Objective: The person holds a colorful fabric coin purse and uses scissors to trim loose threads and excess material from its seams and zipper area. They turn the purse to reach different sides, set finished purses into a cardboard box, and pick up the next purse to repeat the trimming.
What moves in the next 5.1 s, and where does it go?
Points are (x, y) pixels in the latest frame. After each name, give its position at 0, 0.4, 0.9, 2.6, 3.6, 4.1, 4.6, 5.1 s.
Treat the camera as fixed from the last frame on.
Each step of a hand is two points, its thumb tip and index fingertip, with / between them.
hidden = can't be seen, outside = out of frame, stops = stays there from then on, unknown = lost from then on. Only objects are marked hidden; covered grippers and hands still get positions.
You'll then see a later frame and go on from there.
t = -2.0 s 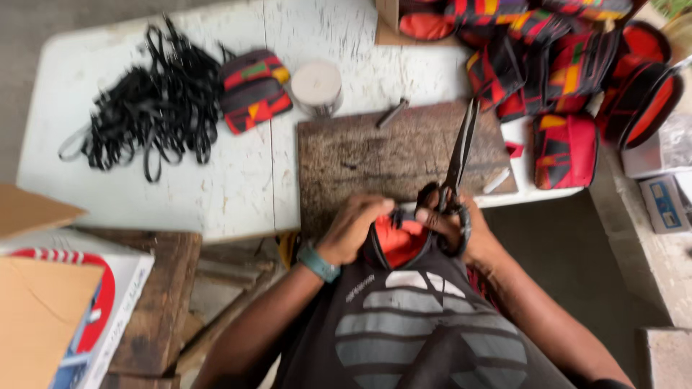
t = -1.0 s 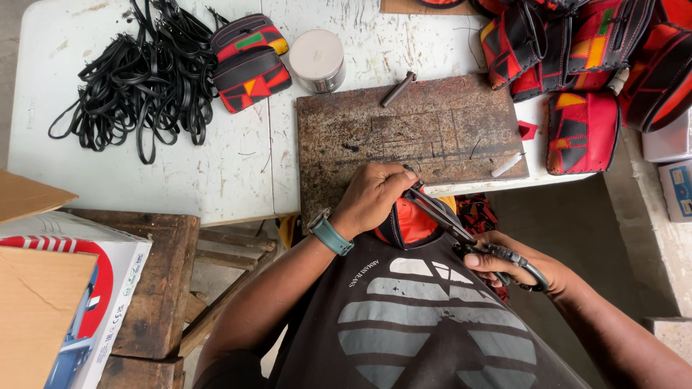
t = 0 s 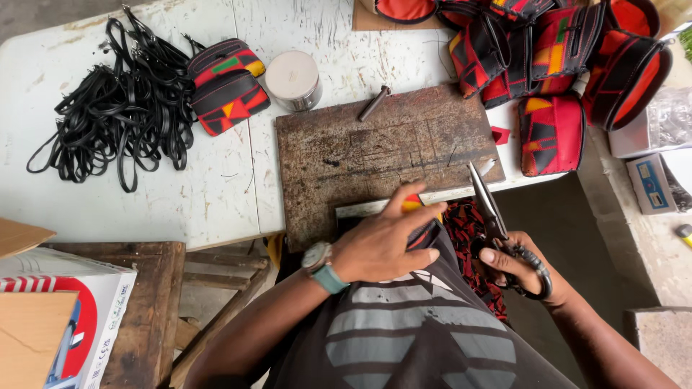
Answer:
large black-handled scissors: (497, 232) (522, 212) (539, 208) (578, 184) (443, 144) (461, 161) (468, 164) (462, 145)
red and black patterned coin purse: (419, 221) (332, 190) (416, 68) (458, 47) stops
red and black patterned coin purse: (405, 9) (405, 9) (405, 9) hidden (394, 203) (407, 216) (416, 226) (421, 238)
left hand: (427, 241)/(431, 202) (362, 185)/(430, 172) (418, 30)/(403, 16) unknown
right hand: (483, 252)/(495, 270) (506, 227)/(519, 245) (521, 223)/(528, 245) (545, 203)/(548, 222) (411, 176)/(426, 166) (425, 190)/(442, 180) (433, 195)/(448, 192) (433, 179)/(436, 168)

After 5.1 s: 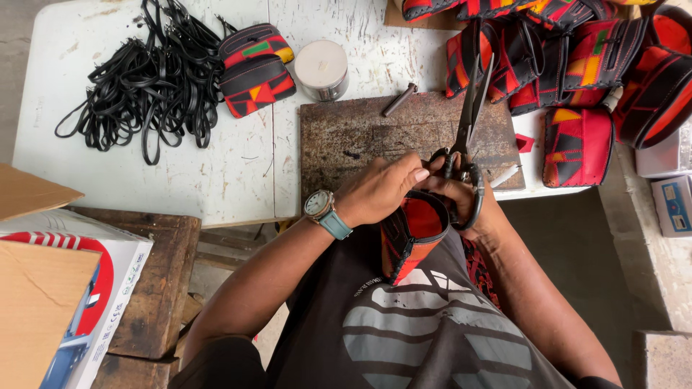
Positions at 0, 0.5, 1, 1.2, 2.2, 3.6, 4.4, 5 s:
large black-handled scissors: (462, 149) (452, 140) (460, 145) (477, 144) (448, 160) (458, 165) stops
left hand: (424, 169)/(411, 172) (414, 164)/(409, 162) (401, 167)/(396, 166) (388, 164)/(386, 167) (402, 186)/(407, 184) (396, 191)/(403, 165) (416, 197)/(422, 189) (414, 198)/(410, 189)
right hand: (430, 180)/(435, 169) (417, 184)/(422, 169) (417, 186)/(427, 170) (429, 184)/(440, 168) (432, 194)/(434, 181) (437, 199)/(444, 178) stops

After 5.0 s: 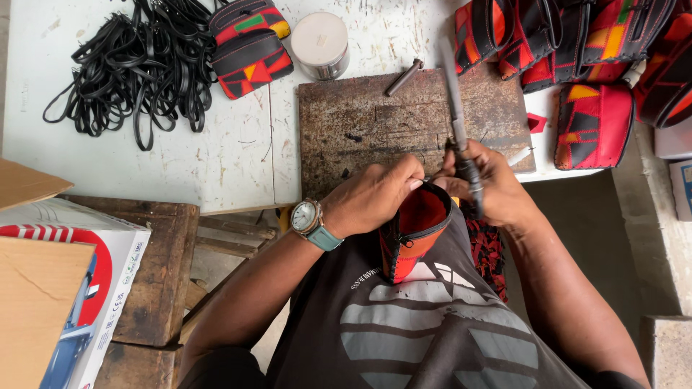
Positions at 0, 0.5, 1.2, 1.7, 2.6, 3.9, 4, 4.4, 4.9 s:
large black-handled scissors: (461, 146) (478, 119) (472, 183) (485, 177) (481, 116) (484, 204) (483, 204) (508, 188) (389, 174)
red and black patterned coin purse: (415, 227) (411, 235) (429, 235) (435, 242) (425, 207) (407, 199) (407, 198) (405, 198) (384, 206)
left hand: (418, 184)/(414, 175) (426, 193)/(426, 190) (450, 205)/(449, 203) (455, 217)/(449, 215) (452, 156)/(446, 149) (433, 132)/(432, 111) (433, 131)/(432, 111) (425, 133)/(423, 116) (382, 133)/(378, 117)
right hand: (441, 187)/(445, 167) (441, 158)/(455, 144) (478, 218)/(467, 202) (470, 214)/(467, 215) (455, 145)/(457, 135) (474, 229)/(495, 233) (474, 229)/(494, 233) (478, 214)/(509, 212) (406, 186)/(408, 165)

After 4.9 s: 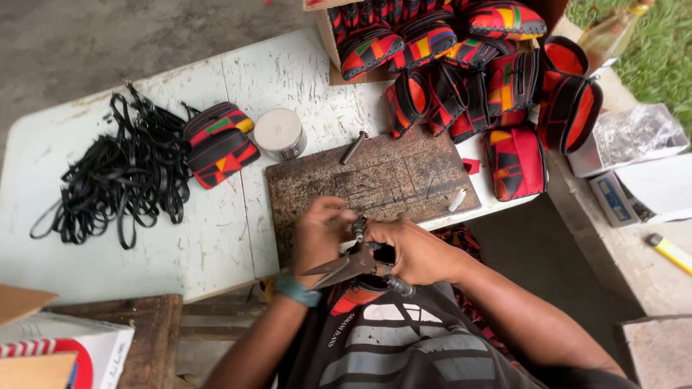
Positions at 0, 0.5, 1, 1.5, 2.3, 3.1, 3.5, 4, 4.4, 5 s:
large black-handled scissors: (359, 261) (482, 147) (460, 179) (436, 182) (442, 190) (467, 210) (457, 240) (448, 244) (448, 247) (534, 196)
red and black patterned coin purse: (362, 290) (404, 229) (397, 231) (400, 213) (406, 252) (381, 217) (392, 229) (390, 238) (390, 238) (433, 234)
left hand: (349, 221)/(343, 207) (439, 221)/(434, 152) (396, 207)/(396, 192) (389, 200)/(384, 180) (396, 216)/(389, 233) (377, 179)/(373, 193) (392, 191)/(386, 200) (401, 192)/(386, 211) (403, 186)/(379, 215) (444, 266)/(448, 220)
right hand: (377, 269)/(374, 250) (439, 188)/(455, 182) (427, 204)/(435, 197) (416, 192)/(426, 183) (415, 215)/(432, 210) (457, 243)/(463, 231) (459, 257)/(468, 262) (448, 262)/(465, 269) (454, 271)/(456, 273) (520, 228)/(537, 238)

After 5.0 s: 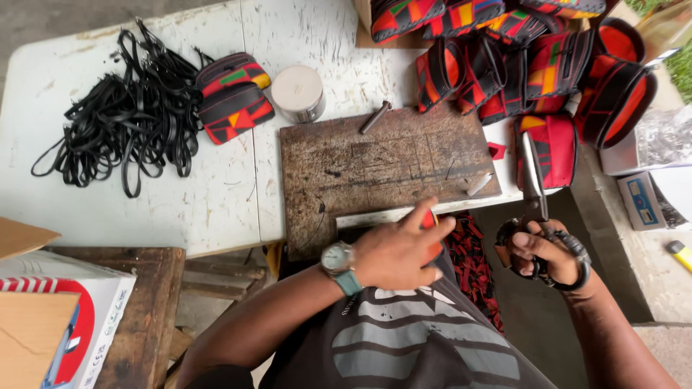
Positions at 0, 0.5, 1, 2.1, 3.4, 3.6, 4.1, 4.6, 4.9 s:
large black-handled scissors: (536, 207) (568, 199) (549, 198) (556, 188) (433, 179) (434, 175) (428, 192) (461, 250) (464, 257)
red and black patterned coin purse: (428, 236) (395, 88) (395, 63) stops
red and black patterned coin purse: (407, 17) (407, 17) (406, 9) outside (384, 227) (386, 229) (381, 229) (393, 234) (390, 230)
left hand: (435, 269)/(446, 223) (409, 52)/(387, 60) (403, 39)/(394, 3) outside (380, 188)/(382, 191) (382, 188)/(384, 200) (377, 187)/(387, 196) (401, 192)/(409, 198) (399, 187)/(404, 197)
right hand: (517, 238)/(532, 250) (542, 221)/(552, 234) (527, 215)/(534, 237) (528, 206)/(533, 223) (401, 201)/(409, 189) (400, 209)/(410, 197) (407, 223)/(424, 209) (465, 266)/(472, 265) (465, 272)/(471, 272)

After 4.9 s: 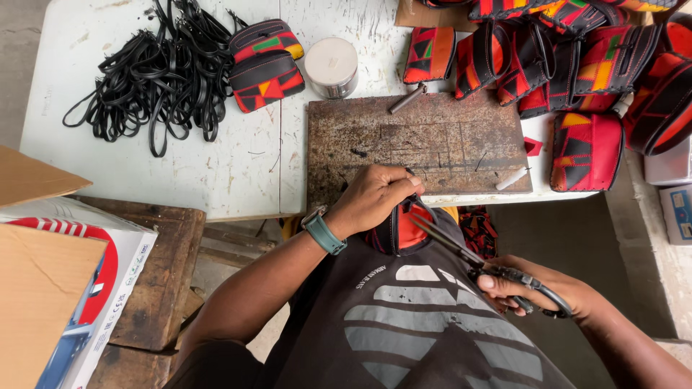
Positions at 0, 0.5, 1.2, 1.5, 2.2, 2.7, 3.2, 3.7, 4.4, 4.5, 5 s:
large black-handled scissors: (476, 263) (460, 242) (471, 257) (513, 230) (510, 142) (490, 119) (451, 157) (450, 152) (457, 151) stops
red and black patterned coin purse: (402, 227) (404, 229) (400, 221) (432, 205) (437, 102) (421, 125) (406, 177) (404, 193) stops
left hand: (418, 183)/(421, 194) (422, 184)/(420, 198) (411, 170)/(414, 185) (441, 219)/(445, 184) (441, 106)/(388, 37) (421, 167)/(399, 120) (401, 156)/(417, 120) (391, 157)/(407, 149) (407, 142)/(395, 145) (406, 139)/(396, 143) (394, 168)/(402, 148)
right hand: (475, 278)/(481, 278) (455, 261)/(461, 261) (463, 275)/(481, 278) (497, 252)/(515, 270) (451, 185)/(458, 160) (441, 143)/(456, 132) (427, 183)/(438, 176) (428, 177)/(437, 161) stops

